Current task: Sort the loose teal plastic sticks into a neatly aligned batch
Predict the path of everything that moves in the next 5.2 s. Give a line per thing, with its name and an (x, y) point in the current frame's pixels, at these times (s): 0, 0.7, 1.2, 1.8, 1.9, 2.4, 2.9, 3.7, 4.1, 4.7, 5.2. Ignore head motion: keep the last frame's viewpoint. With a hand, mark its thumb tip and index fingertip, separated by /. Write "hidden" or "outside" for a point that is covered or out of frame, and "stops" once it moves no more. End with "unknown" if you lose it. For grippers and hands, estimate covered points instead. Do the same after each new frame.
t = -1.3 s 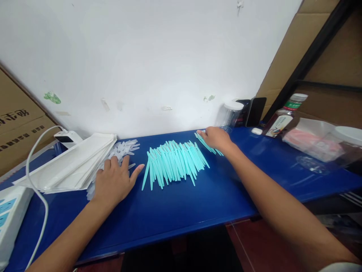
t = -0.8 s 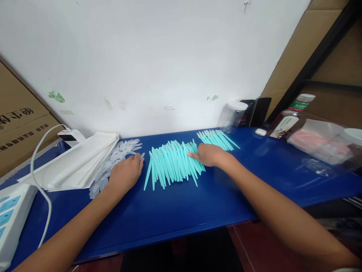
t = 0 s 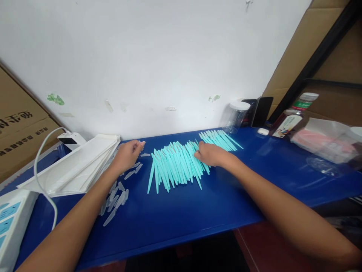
bunch of teal plastic sticks: (201, 155) (199, 150) (198, 145) (196, 155) (193, 148) (189, 154) (181, 150) (181, 150) stops
left hand: (146, 143)/(141, 153) (142, 150)/(141, 153) (138, 155)/(139, 161) (142, 158)/(142, 163) (142, 156)/(143, 162) (139, 155)/(141, 162) (150, 145)/(151, 155) (151, 145)/(151, 153) (152, 146)/(151, 153) (159, 151)/(158, 157) (161, 153)/(158, 156)
right hand: (197, 154)/(202, 153) (200, 155)/(205, 154) (198, 151)/(201, 152) (192, 153)/(192, 155) (191, 150)/(192, 154) (187, 155)/(188, 157) (177, 153)/(185, 158) (178, 155)/(188, 158) (179, 150)/(189, 156) stops

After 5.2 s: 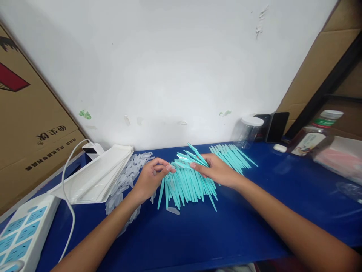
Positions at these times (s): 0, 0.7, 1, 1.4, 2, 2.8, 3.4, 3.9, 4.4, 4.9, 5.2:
small translucent plastic cap: (174, 211) (174, 211) (174, 211) (174, 211) (174, 211) (174, 211) (175, 212) (163, 168) (170, 166) hidden hidden
left hand: (173, 166)/(169, 169) (173, 170)/(176, 162) (173, 170)/(174, 164) (168, 167)/(170, 164) (170, 170)/(172, 167) (166, 168)/(166, 168) (177, 214)/(173, 210) (163, 168)/(163, 167) (160, 170)/(168, 166) (169, 167)/(169, 167) (169, 167)/(170, 166)
right hand: (191, 165)/(203, 172) (191, 167)/(199, 172) (191, 168)/(201, 172) (192, 166)/(204, 173) (193, 168)/(206, 173) (192, 167)/(202, 173) (194, 165)/(206, 171) (194, 171)/(210, 175) (193, 175)/(207, 177) stops

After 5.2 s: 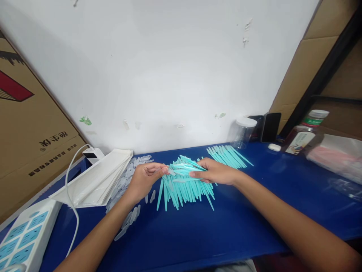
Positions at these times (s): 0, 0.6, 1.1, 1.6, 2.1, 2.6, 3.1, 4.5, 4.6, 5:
bunch of teal plastic sticks: (189, 168) (188, 168) (188, 168) (189, 168) (189, 167) (188, 170) (189, 171) (187, 176) stops
left hand: (168, 169)/(169, 169) (169, 169)/(167, 169) (167, 165)/(169, 175) (162, 163)/(165, 166) (164, 163)/(165, 169) (166, 164)/(167, 166) (168, 168)/(169, 166) (163, 182)/(154, 185) (157, 196)/(157, 190) (158, 200)/(153, 197)

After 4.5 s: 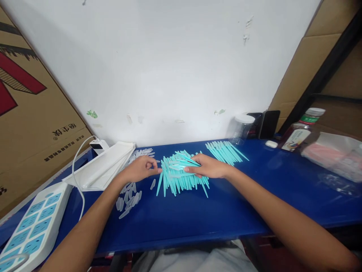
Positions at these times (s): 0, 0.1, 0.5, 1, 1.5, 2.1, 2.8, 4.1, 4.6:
small translucent plastic cap: (153, 184) (153, 184) (153, 183) (159, 163) (166, 161) hidden hidden hidden hidden
left hand: (162, 171)/(154, 174) (157, 183)/(157, 178) (158, 187)/(153, 184) (162, 165)/(157, 169) (166, 157)/(166, 159) (168, 159)/(167, 157) (173, 166)/(170, 164) (173, 174)/(167, 169) (175, 179)/(168, 178)
right hand: (186, 173)/(197, 174) (186, 173)/(197, 175) (186, 173)/(198, 175) (186, 174)/(198, 176) (186, 175)/(198, 178) (186, 178)/(198, 180) (185, 180)/(199, 182) (191, 171)/(202, 171) (191, 173)/(201, 172)

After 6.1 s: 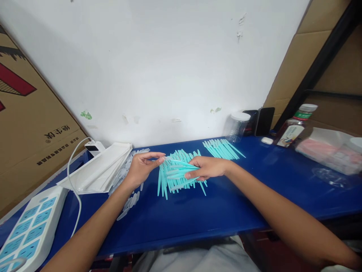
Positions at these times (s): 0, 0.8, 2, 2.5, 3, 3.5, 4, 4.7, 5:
bunch of teal plastic sticks: (184, 170) (183, 173) (183, 161) (183, 162) (182, 163) (182, 164) (181, 167) (181, 163) (182, 162)
small translucent plastic cap: hidden hidden (157, 206) (160, 204) (163, 165) (167, 166) hidden hidden hidden
left hand: (165, 160)/(164, 156) (171, 162)/(172, 162) (157, 189)/(153, 184) (158, 213)/(156, 206) (163, 168)/(163, 174) (166, 167)/(163, 173) (172, 168)/(167, 175) (142, 149)/(139, 156) (150, 165)/(141, 165)
right hand: (186, 179)/(198, 178) (185, 182)/(198, 183) (184, 168)/(194, 170) (184, 169)/(195, 170) (184, 170)/(193, 175) (183, 171)/(196, 175) (181, 174)/(194, 179) (182, 168)/(195, 170) (182, 167)/(195, 170)

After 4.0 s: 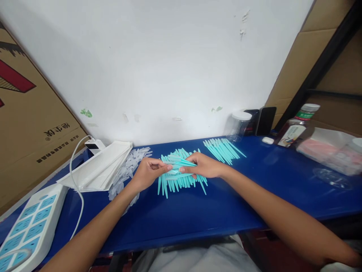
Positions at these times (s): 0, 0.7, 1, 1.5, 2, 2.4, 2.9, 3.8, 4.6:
bunch of teal plastic sticks: (181, 165) (181, 161) (182, 161) (182, 161) (182, 161) (182, 161) (181, 165) (182, 170) (180, 173)
small translucent plastic cap: hidden (148, 171) (148, 171) (152, 171) (153, 170) (156, 167) (166, 163) hidden hidden
left hand: (172, 167)/(167, 173) (142, 147)/(139, 154) (150, 164)/(141, 164) (149, 175)/(144, 174) (155, 170)/(153, 169) (158, 169)/(154, 171) (165, 167)/(165, 166) (168, 168)/(167, 166) (173, 172)/(169, 175)
right hand: (181, 173)/(194, 178) (182, 167)/(195, 170) (182, 166)/(195, 169) (182, 166)/(195, 169) (182, 165)/(195, 169) (183, 168)/(194, 171) (182, 173)/(193, 176) (183, 179)/(193, 181) (181, 184)/(192, 185)

